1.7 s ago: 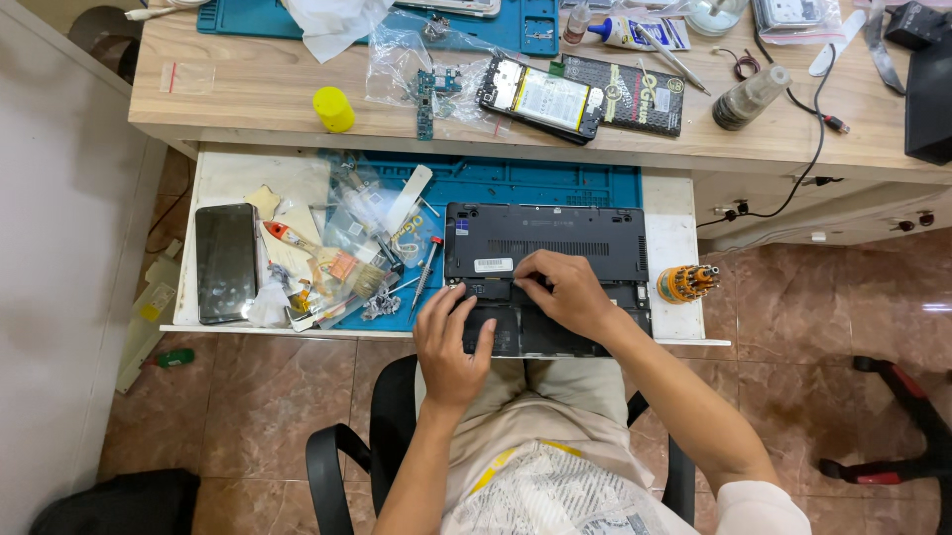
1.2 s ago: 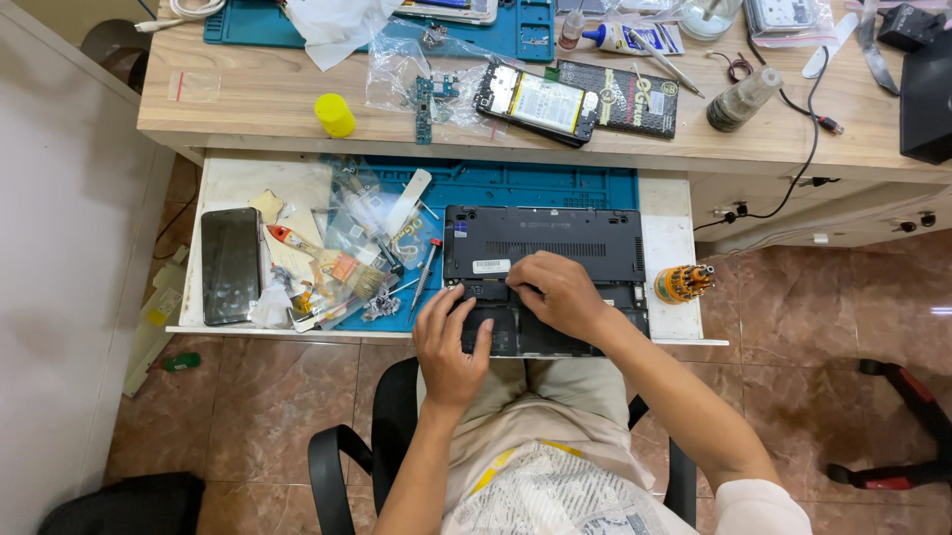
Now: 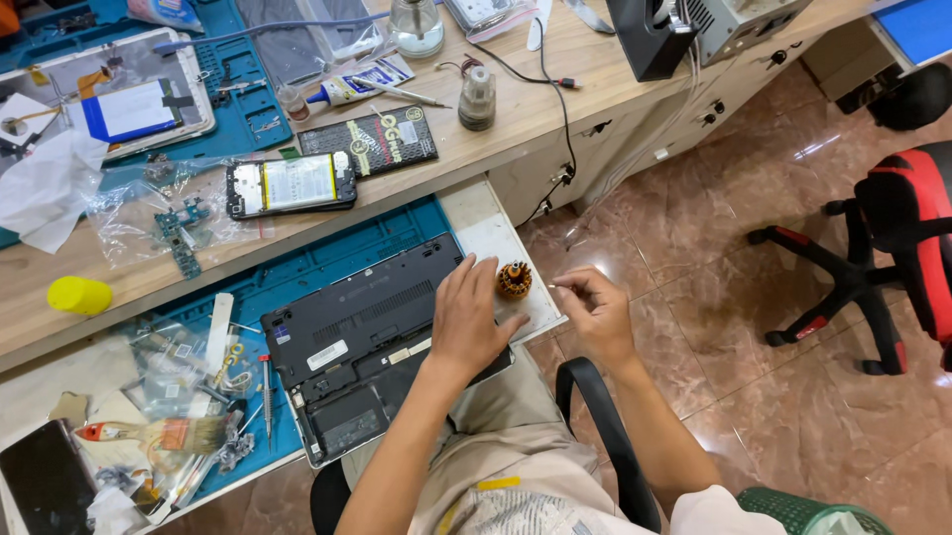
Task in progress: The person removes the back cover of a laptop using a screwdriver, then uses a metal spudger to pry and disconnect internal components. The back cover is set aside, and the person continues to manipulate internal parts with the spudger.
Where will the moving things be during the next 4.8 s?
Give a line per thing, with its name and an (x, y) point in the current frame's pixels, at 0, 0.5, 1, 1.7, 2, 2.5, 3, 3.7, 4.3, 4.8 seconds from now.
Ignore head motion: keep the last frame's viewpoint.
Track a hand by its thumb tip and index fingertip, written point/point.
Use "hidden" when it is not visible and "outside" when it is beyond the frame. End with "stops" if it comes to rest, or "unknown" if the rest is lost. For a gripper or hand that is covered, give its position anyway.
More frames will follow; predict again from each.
orange screwdriver bit holder: (513, 281) (513, 283) (512, 318) (512, 325) (511, 326) (510, 324) (514, 297) (511, 281) stops
orange-handled screwdriver: (513, 273) (516, 275) (513, 320) (523, 319) (522, 329) (520, 325) (513, 297) (513, 277) (511, 268) (511, 268)
small metal screwdriver bit: (552, 287) (548, 287) (541, 318) (533, 320) hidden hidden hidden hidden hidden hidden
small metal screwdriver bit: hidden hidden hidden hidden hidden hidden hidden (539, 271) (541, 296) (353, 368)
left hand: (524, 321)/(496, 260) (524, 301)/(509, 264) (529, 326)/(503, 292) (530, 330)/(504, 300) (530, 331)/(506, 305) (538, 326)/(500, 309) (514, 309)/(507, 279) (521, 292)/(500, 269) (523, 304)/(484, 263) (346, 411)/(302, 396)
right hand: (559, 288)/(556, 283) (551, 290)/(555, 283) (542, 316)/(549, 313) (536, 328)/(534, 329) (536, 332)/(533, 333) (533, 338)/(533, 316) (524, 306)/(524, 304) (546, 269)/(545, 270) (547, 298)/(543, 292) (363, 365)/(349, 367)

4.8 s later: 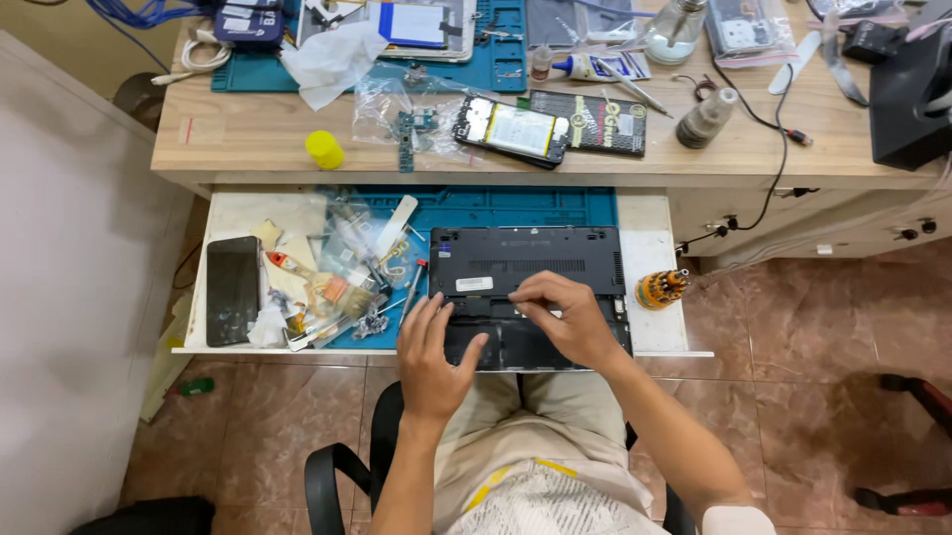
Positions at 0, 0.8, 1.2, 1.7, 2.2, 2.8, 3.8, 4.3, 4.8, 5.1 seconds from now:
orange-handled screwdriver: (674, 281) (674, 281) (674, 281) (674, 281) (674, 281) (682, 276) (502, 332) (487, 333) (465, 307) (516, 280)
small metal screwdriver bit: (512, 300) (487, 297) (486, 300) (537, 308) (601, 318) (731, 292) (531, 325) (519, 326) (479, 305) (458, 293)
left hand: (482, 335)/(453, 305) (476, 335)/(451, 308) (476, 335)/(453, 310) (479, 334)/(454, 307) (570, 313)/(559, 287) (697, 272)/(694, 265) (532, 333)/(528, 322) (517, 338)/(507, 325) (431, 284)/(441, 271) (475, 295)/(484, 285)
right hand: (520, 302)/(509, 298) (493, 293)/(492, 293) (492, 296)/(488, 297) (494, 296)/(491, 296) (601, 324)/(615, 309) (734, 298)/(743, 294) (546, 326)/(526, 295) (525, 333)/(514, 299) (479, 344)/(486, 297) (522, 285)/(523, 267)

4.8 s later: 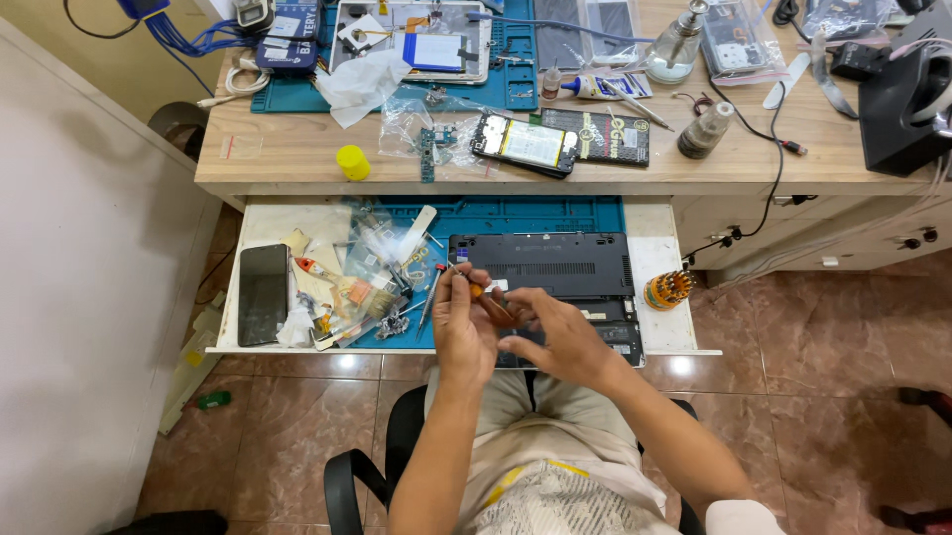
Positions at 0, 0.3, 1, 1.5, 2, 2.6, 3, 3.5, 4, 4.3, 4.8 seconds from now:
orange-handled screwdriver: (488, 302) (536, 276) (531, 274) (519, 265) (523, 265) (509, 281) (509, 279) (507, 283) (511, 286) (510, 277) (509, 277)
small metal screwdriver bit: (502, 298) (481, 288) (510, 297) hidden hidden hidden hidden hidden hidden hidden hidden
left hand: (456, 280)/(465, 267) (497, 289)/(505, 280) (482, 320)/(490, 307) (483, 320)/(491, 307) (491, 319)/(505, 296) (488, 316)/(495, 291) (490, 307)/(482, 260) (486, 320)/(484, 259) (511, 291)/(511, 289) (514, 289)/(499, 259) (516, 293)/(504, 245)
right hand: (502, 336)/(507, 291) (541, 280)/(542, 263) (521, 281)/(527, 259) (502, 275)/(514, 252) (509, 276)/(513, 248) (499, 289)/(484, 265) (503, 285)/(492, 264) (507, 293)/(495, 268) (506, 290)/(506, 271) (508, 286)/(507, 264) (510, 281)/(498, 258)

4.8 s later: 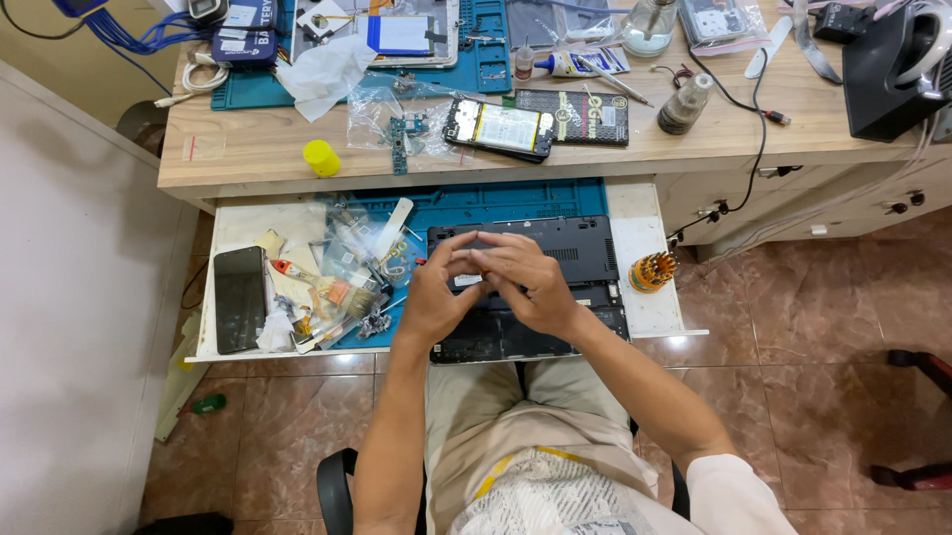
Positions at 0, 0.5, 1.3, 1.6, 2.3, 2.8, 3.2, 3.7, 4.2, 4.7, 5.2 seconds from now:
orange screwdriver bit holder: (650, 272) (650, 272) (650, 272) (650, 272) (650, 272) (650, 272) (650, 272) (650, 272) (650, 272) (666, 257) (749, 107)
orange-handled screwdriver: (485, 267) (484, 270) (482, 273) (504, 261) (564, 244) (796, 267) (753, 273) (717, 264) (682, 254) (680, 250) (768, 87)
small metal screwdriver bit: hidden hidden hidden hidden (517, 276) (607, 280) (681, 284) (779, 289) hidden hidden hidden
left hand: (493, 283)/(478, 235) (500, 288)/(478, 236) (488, 280)/(464, 236) (462, 282)/(452, 247) (509, 280)/(512, 278) (618, 160)/(616, 161) (632, 140)/(623, 138) (598, 191)/(592, 168) (469, 296)/(461, 268) (468, 317)/(455, 290) (467, 314)/(452, 288)
right hand: (485, 272)/(470, 250) (486, 276)/(474, 260) (483, 281)/(475, 250) (499, 273)/(498, 234) (564, 245)/(583, 208) (795, 278)/(817, 246) (749, 297)/(765, 282) (720, 275)/(736, 264) (668, 249)/(683, 245) (655, 271)/(664, 236) (723, 111)/(769, 79)

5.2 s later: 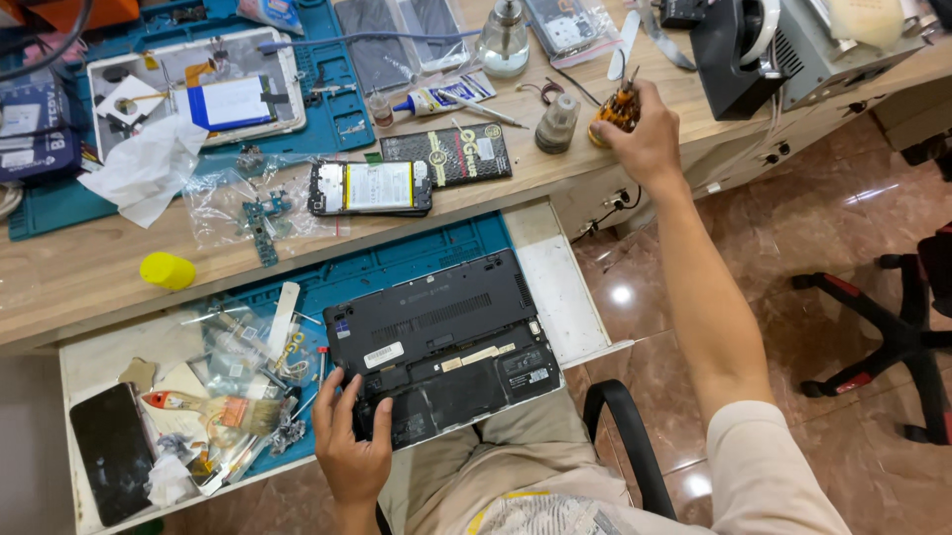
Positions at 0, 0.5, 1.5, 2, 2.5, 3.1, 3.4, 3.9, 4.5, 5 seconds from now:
black laptop: (440, 351) (440, 351) (440, 351) (440, 351) (444, 349) (445, 343) (439, 326) (448, 332) (448, 340) (453, 340)
left hand: (384, 403)/(360, 378) (389, 393)/(369, 369) (495, 334)/(479, 269) (496, 341)/(475, 269) (383, 369)/(327, 354) (373, 364)/(327, 357) (354, 354)/(292, 341) (332, 349)/(282, 331) (333, 342)/(277, 340) (384, 338)/(325, 344)
right hand: (591, 126)/(626, 87) (549, 257)/(551, 221) (533, 348)/(536, 309) (537, 343)/(542, 303) (516, 327)/(537, 274) (517, 328)/(542, 272) (525, 308)/(548, 258) (521, 296)/(558, 246) (523, 302)/(560, 254) (522, 304)/(562, 259)

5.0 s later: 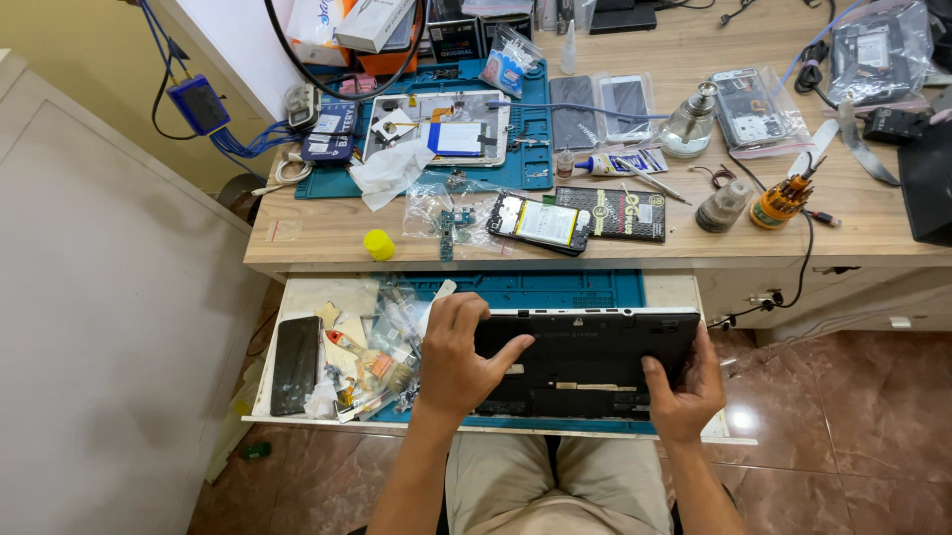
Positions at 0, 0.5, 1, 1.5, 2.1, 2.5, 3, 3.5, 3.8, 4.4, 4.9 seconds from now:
left hand: (529, 336)/(487, 324) (556, 348)/(522, 319) (561, 349)/(540, 316) (571, 354)/(543, 317) (613, 358)/(589, 305) (625, 350)/(593, 312) (626, 355)/(594, 318) (613, 350)/(589, 317) (602, 349)/(586, 328) (580, 347)/(581, 333) (592, 347)/(589, 334)
right hand: (650, 358)/(703, 328) (649, 358)/(701, 329) (647, 358)/(701, 329) (649, 357)/(704, 329) (654, 360)/(708, 330) (679, 345)/(708, 321) (659, 348)/(717, 333) (606, 353)/(630, 327) (603, 353)/(626, 329) (588, 348)/(616, 327) (604, 353)/(618, 330)

